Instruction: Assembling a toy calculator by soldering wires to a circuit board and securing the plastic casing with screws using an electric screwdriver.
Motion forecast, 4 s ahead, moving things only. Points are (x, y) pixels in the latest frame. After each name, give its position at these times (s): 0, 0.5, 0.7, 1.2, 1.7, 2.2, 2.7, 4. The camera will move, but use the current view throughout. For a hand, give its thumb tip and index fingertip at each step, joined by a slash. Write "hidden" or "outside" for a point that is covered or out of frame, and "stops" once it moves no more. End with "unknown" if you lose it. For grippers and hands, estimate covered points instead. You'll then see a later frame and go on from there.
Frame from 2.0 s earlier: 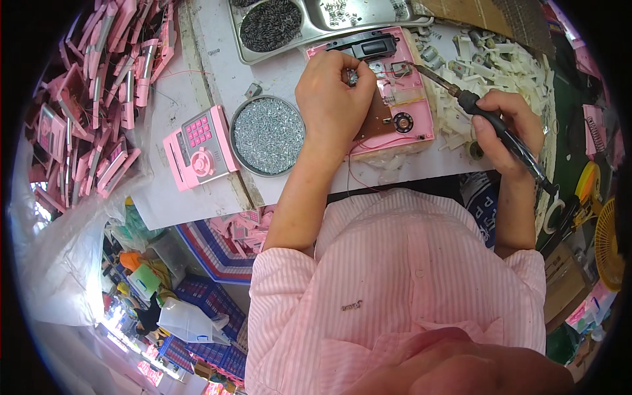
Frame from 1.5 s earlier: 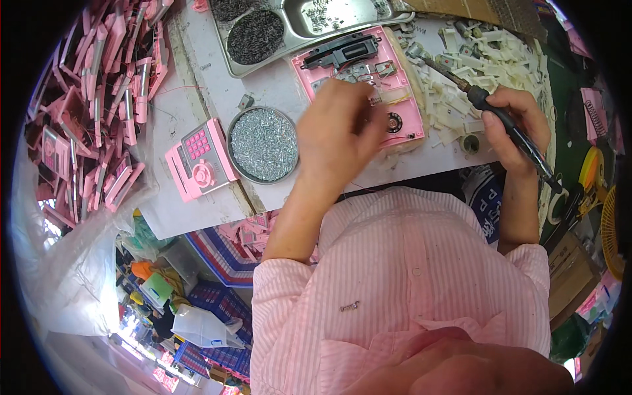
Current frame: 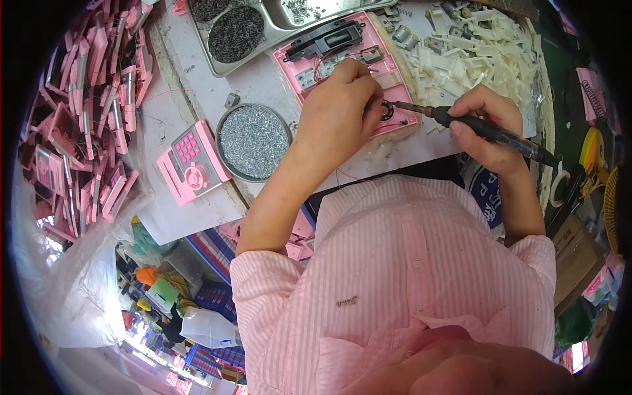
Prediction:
black soldering iron: (471, 123) (486, 117) (488, 124) (474, 126) (476, 125) (604, 185) hidden hidden
left hand: (377, 102)/(376, 94) (380, 105)/(380, 95) (381, 107)/(383, 97) (380, 109)/(386, 100) (378, 110)/(383, 101) (372, 106)/(374, 102) (371, 104)/(377, 86) (347, 77)/(361, 54)
right hand: (452, 126)/(454, 113) (475, 119)/(478, 105) (477, 125)/(479, 109) (455, 129)/(458, 115) (456, 128)/(460, 114) (608, 177)/(607, 177) (600, 153)/(595, 135) (380, 53)/(396, 47)

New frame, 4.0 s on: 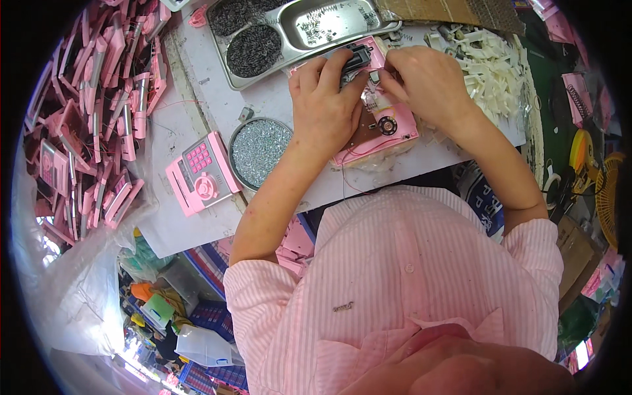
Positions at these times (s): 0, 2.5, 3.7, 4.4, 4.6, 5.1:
pink plastic back cover: hidden hidden (336, 69) (351, 99) stops
left hand: (354, 96)/(367, 75) (348, 131)/(363, 89) (286, 118)/(276, 77) (339, 141)/(307, 104) (344, 149)/(315, 120) (275, 152)/(267, 147)

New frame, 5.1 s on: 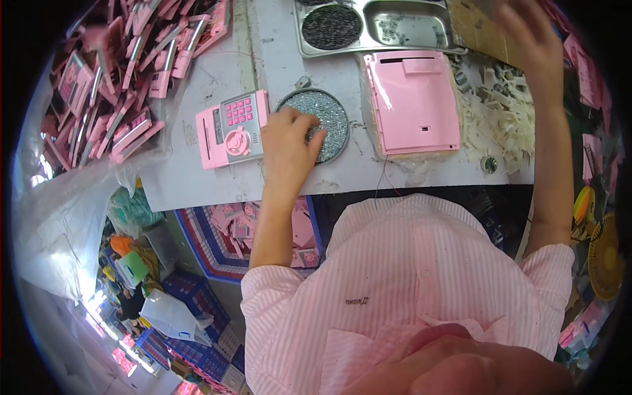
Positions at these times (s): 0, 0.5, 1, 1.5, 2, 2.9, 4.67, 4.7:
gray electric screwdriver: hidden (460, 11) (576, 162) (561, 164) (541, 159) (565, 119) (521, 31) (519, 31)
left hand: (320, 129)/(314, 121) (315, 111)/(307, 117) (439, 154)/(440, 149) (441, 136)/(431, 135) (439, 144)/(438, 141) (313, 123)/(308, 122) (426, 106)/(416, 107) (427, 105)/(416, 106)
right hand: (504, 5)/outside (413, 12)/outside (542, 195)/(535, 129) (500, 158)/(507, 130) (476, 155)/(481, 135) (511, 105)/(514, 79) (453, 25)/(461, 18) (452, 27)/(459, 19)

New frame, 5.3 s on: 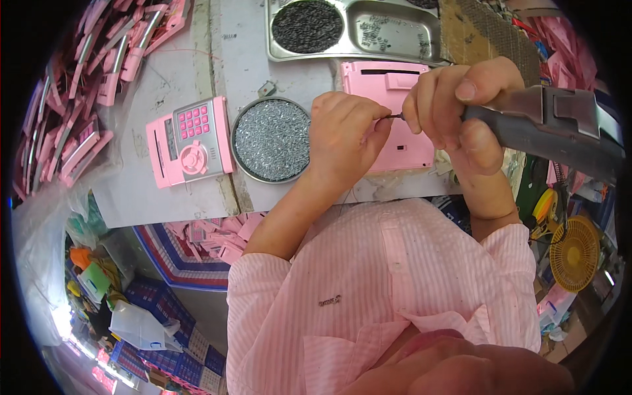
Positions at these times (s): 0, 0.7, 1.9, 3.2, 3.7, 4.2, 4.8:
pink plastic back cover: (392, 107) (392, 107) (392, 107) (392, 107) (401, 98) (246, 215) hidden
gray electric screwdriver: (538, 128) (460, 15) (483, 85) (479, 200) (466, 192) (567, 182) (530, 4)
left hand: (383, 122)/(383, 119) (297, 137)/(289, 130) (297, 130)/(290, 123) (293, 148)/(282, 107) (386, 99)/(387, 67) (206, 232)/(160, 197) (158, 150)/(154, 149)
right hand: (477, 152)/(467, 89) (372, 29)/(375, 12) (381, 107)/(373, 67) (381, 206)/(386, 174) (388, 213)/(393, 182) (585, 211)/(589, 174) (498, 125)/(508, 91)

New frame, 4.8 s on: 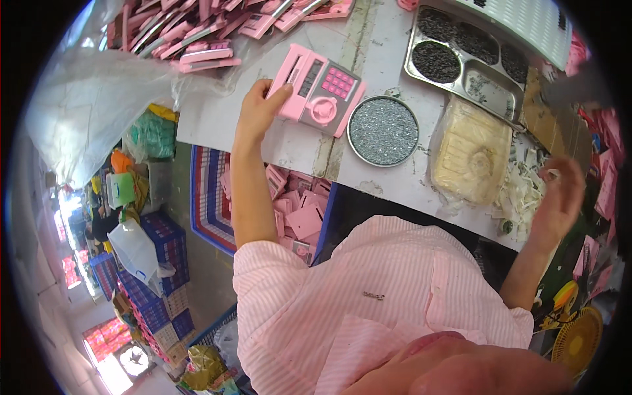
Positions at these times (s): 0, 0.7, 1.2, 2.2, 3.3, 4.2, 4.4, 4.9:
pink toy casing with keypad: (316, 91) (478, 180) (475, 148) stops
small white plastic wheel: hidden hidden hidden (527, 207) (480, 163) stops
left hand: (290, 85)/(281, 86) (431, 115)/(442, 89) (448, 188)/(454, 182) (478, 172)/(478, 169) (426, 175)/(423, 174) (423, 201)/(429, 196) (433, 184)/(437, 177) (432, 191)/(438, 183)
right hand: (549, 177)/(560, 153) (538, 185)/(515, 152) (495, 180)/(500, 168) (517, 215)/(522, 210) (459, 199)/(463, 183) (440, 191)/(449, 186) (456, 190)/(463, 180) unknown

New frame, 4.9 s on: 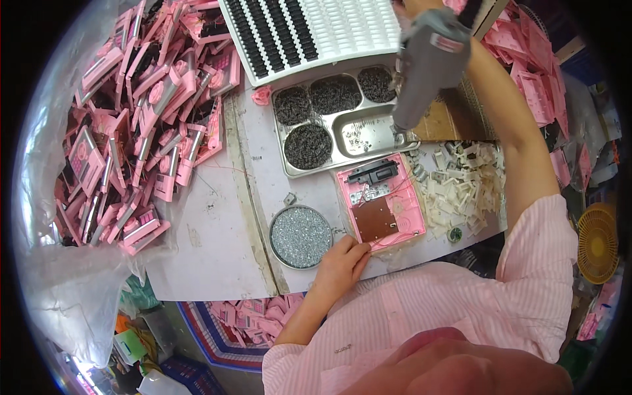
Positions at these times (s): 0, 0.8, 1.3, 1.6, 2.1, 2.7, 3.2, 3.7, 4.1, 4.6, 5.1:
white plastic latch: hidden hidden hidden hidden (502, 158) (443, 233) (439, 246) (450, 217) (407, 203) (400, 205) (398, 202)
left hand: (367, 256)/(367, 248) (364, 253)/(365, 245) (365, 254)/(372, 243) (365, 255)/(372, 243) (426, 157)/(424, 159) (401, 227)/(403, 224) (405, 251)/(404, 237) (394, 209)/(389, 207) (392, 231)/(393, 226) stops
right hand: outside (409, 224)/(408, 214) (408, 230)/(415, 222) (433, 156)/(440, 147) (494, 155)/(493, 148) (443, 242)/(445, 222) (440, 251)/(436, 233) (453, 225)/(449, 209) (419, 207)/(419, 195) (411, 207)/(410, 196) (452, 169)/(454, 161)

